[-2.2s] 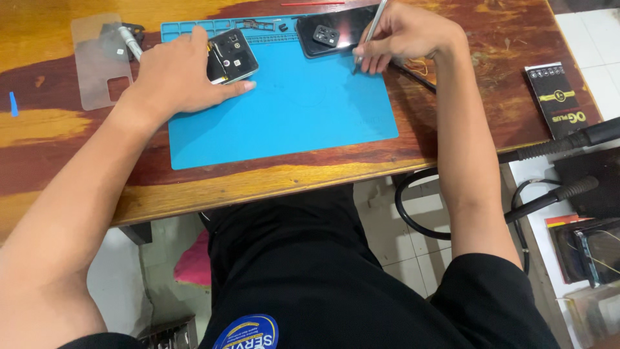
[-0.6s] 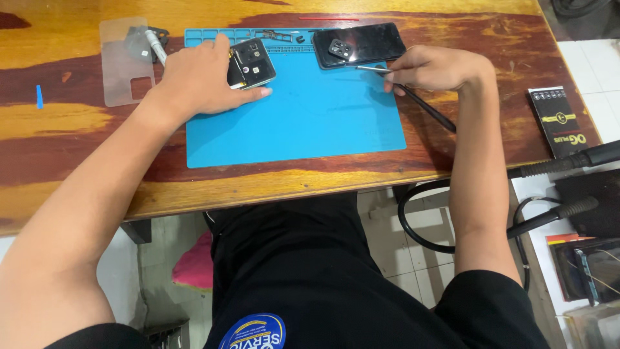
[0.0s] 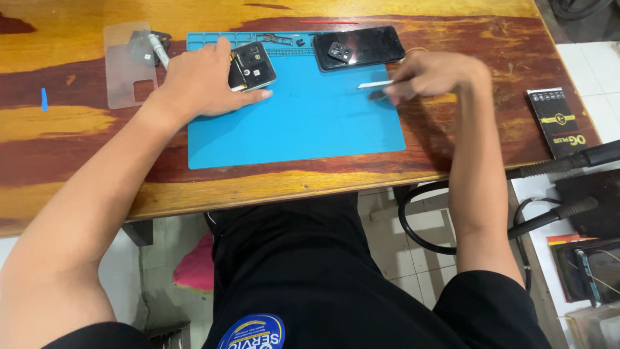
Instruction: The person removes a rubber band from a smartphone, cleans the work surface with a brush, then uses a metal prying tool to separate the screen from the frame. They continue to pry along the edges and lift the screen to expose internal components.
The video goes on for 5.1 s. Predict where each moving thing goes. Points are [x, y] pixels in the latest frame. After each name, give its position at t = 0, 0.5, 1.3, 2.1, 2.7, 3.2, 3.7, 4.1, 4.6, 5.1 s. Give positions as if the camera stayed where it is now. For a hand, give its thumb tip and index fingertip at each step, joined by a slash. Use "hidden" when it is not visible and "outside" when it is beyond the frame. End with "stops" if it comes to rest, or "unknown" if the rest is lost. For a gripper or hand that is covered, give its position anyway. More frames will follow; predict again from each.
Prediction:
opened smartphone with exposed battery: [242, 68] [242, 68] [208, 43] [207, 44] [246, 48] [214, 57] [235, 42] [220, 44] [202, 52] [219, 61]
metal prying tool: [382, 83] [394, 76] [313, 68] [288, 33] [277, 33] [268, 58] [256, 67] [271, 44] [250, 77] [256, 61]
black-handled brush: [384, 94] [391, 88] hidden [433, 106] stops
left hand: [264, 99]/[219, 55] [264, 99]/[219, 54] outside/[231, 32] outside/[216, 20] [239, 23]/[255, 28] [214, 35]/[231, 38] [194, 0]/[255, 16] [165, 1]/[247, 17] [151, 13]/[212, 44] [193, 17]/[221, 54]
right hand: [387, 88]/[395, 97] [398, 87]/[403, 95] [325, 68]/[335, 71] [298, 45]/[302, 47] [263, 60]/[257, 67] [248, 85]/[258, 84] [258, 83]/[266, 90] [259, 75]/[264, 96] [248, 92]/[253, 108] [267, 73]/[268, 80]

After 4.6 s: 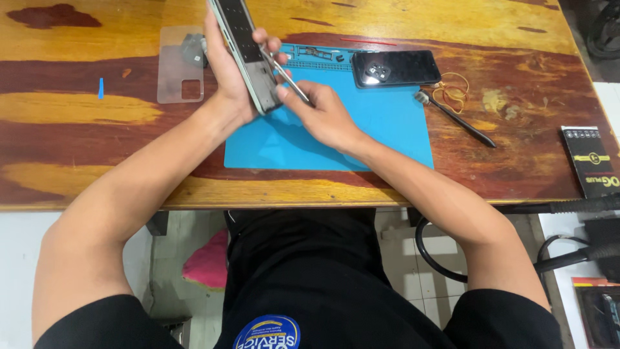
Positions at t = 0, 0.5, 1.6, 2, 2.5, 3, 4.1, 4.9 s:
opened smartphone with exposed battery: [247, 50] [260, 61] [280, 74] [283, 76] stops
metal prying tool: [287, 78] [294, 64] [302, 70] [306, 68] [308, 66] [307, 70] [310, 66] [308, 90]
left hand: [207, 12]/[256, 44] [243, 19]/[261, 55] [264, 32]/[283, 69] [272, 32]/[291, 63] [273, 30]/[293, 62] [276, 34]/[293, 59] [278, 42]/[291, 58] [273, 39]/[292, 57]
right hand: [283, 91]/[284, 107] [303, 76]/[303, 82] [303, 82]/[298, 66] [308, 79]/[304, 64] [310, 78]/[305, 64] [307, 80]/[303, 66] [309, 79]/[296, 62] [290, 110]/[292, 71]

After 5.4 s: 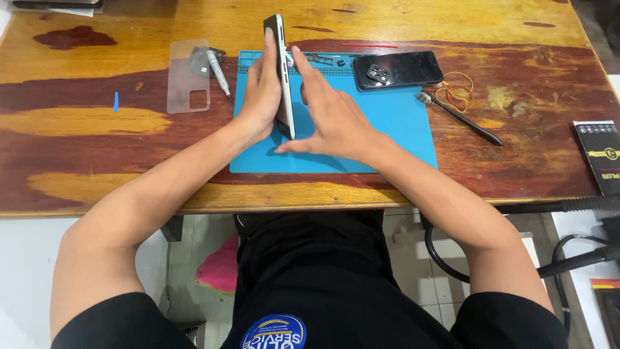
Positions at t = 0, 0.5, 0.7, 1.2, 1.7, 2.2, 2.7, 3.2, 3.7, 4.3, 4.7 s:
opened smartphone with exposed battery: [283, 76] [287, 78] [289, 80] [296, 81] [295, 82] [310, 88] [325, 85] [319, 76] stops
metal prying tool: [293, 63] [303, 72] [304, 72] [306, 68] [306, 71] hidden hidden hidden hidden [409, 120] [408, 121]
left hand: [268, 36]/[295, 62] [273, 41]/[296, 74] [275, 42]/[296, 74] [285, 46]/[303, 69] [283, 51]/[300, 81] [300, 46]/[310, 79] [316, 44]/[335, 68] [307, 44]/[328, 62] [308, 43]/[327, 69] [307, 43]/[320, 77] [309, 45]/[320, 79]
right hand: [279, 159]/[298, 47] [285, 157]/[303, 62] [284, 158]/[304, 69] [286, 158]/[304, 60] [286, 158]/[306, 62] [299, 147]/[324, 52] [324, 149]/[345, 44] [310, 148]/[332, 44] [310, 149]/[333, 53] [309, 147]/[330, 82] [309, 149]/[335, 91]

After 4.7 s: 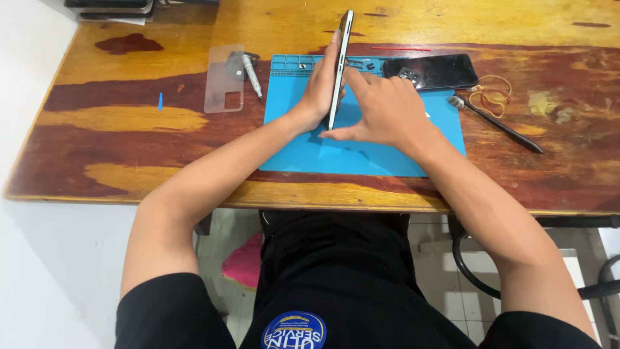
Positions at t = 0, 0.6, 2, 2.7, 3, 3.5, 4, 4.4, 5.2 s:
opened smartphone with exposed battery: [340, 70] [339, 69] [334, 67] [321, 68] [319, 59] [310, 51] [320, 56] [331, 67] [349, 70]
metal prying tool: [426, 114] [428, 117] hidden hidden [358, 94] [351, 91] [377, 126] stops
left hand: [331, 41]/[341, 75] [329, 41]/[348, 66] [328, 22]/[336, 58] [300, 30]/[318, 69] [297, 21]/[313, 42] [292, 24]/[292, 36] [315, 20]/[328, 38] [326, 33]/[342, 54] [350, 37]/[367, 53]
right hand: [326, 140]/[353, 85] [324, 141]/[345, 84] [315, 132]/[334, 127] [316, 121]/[327, 104] [336, 112]/[355, 96] [361, 89]/[358, 87] [344, 101]/[345, 78] [339, 106]/[346, 87] [379, 59]/[386, 16]

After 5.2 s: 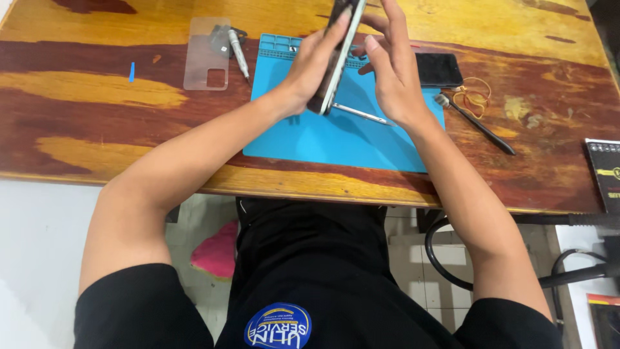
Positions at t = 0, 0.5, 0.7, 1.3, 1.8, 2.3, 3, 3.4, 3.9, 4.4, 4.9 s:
opened smartphone with exposed battery: [338, 53] [349, 64] [349, 65] [350, 71] [351, 79] [350, 77] [347, 74] [337, 77] [336, 81] [342, 87] [350, 74]
left hand: [342, 19]/[357, 38] [353, 32]/[372, 49] [353, 34]/[365, 55] [352, 40]/[368, 54] [355, 44]/[366, 69] [355, 41]/[366, 72] [351, 39]/[357, 74] [339, 41]/[344, 78] [339, 46]/[344, 82] [340, 53]/[343, 89] [353, 51]/[367, 68]
right hand: [369, 44]/[380, 0] [376, 38]/[383, 1] [375, 38]/[380, 2] [377, 36]/[377, 6] [393, 28]/[385, 14] [390, 26]/[381, 14] [375, 43]/[365, 9] [366, 44]/[354, 19] [371, 32]/[354, 28] [376, 35]/[358, 34] [397, 23]/[373, 20]

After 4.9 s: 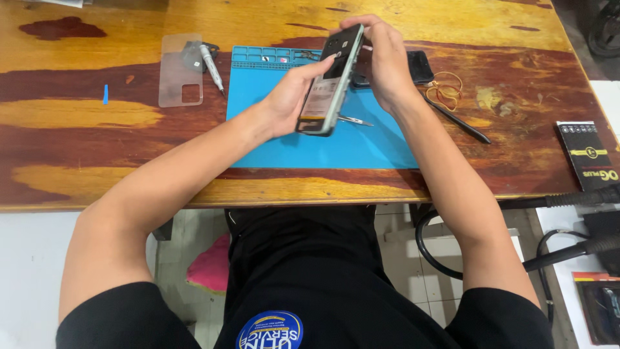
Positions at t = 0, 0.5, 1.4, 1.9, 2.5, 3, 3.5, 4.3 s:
opened smartphone with exposed battery: [330, 80] [313, 54] [304, 46] [308, 47] [311, 50] [314, 50] [320, 56] [329, 63]
left hand: [331, 57]/[347, 73] [293, 15]/[328, 26] [264, 14]/[287, 15] [289, 17]/[299, 24] [296, 22]/[298, 26] [302, 24]/[303, 25] [308, 34]/[306, 24] [341, 68]/[328, 31]
right hand: [372, 26]/[348, 25] [338, 42]/[340, 31] [319, 88]/[321, 73] [326, 80]/[330, 69] [324, 72]/[322, 57] [322, 67]/[324, 55] [325, 55]/[329, 53] [332, 86]/[327, 44]

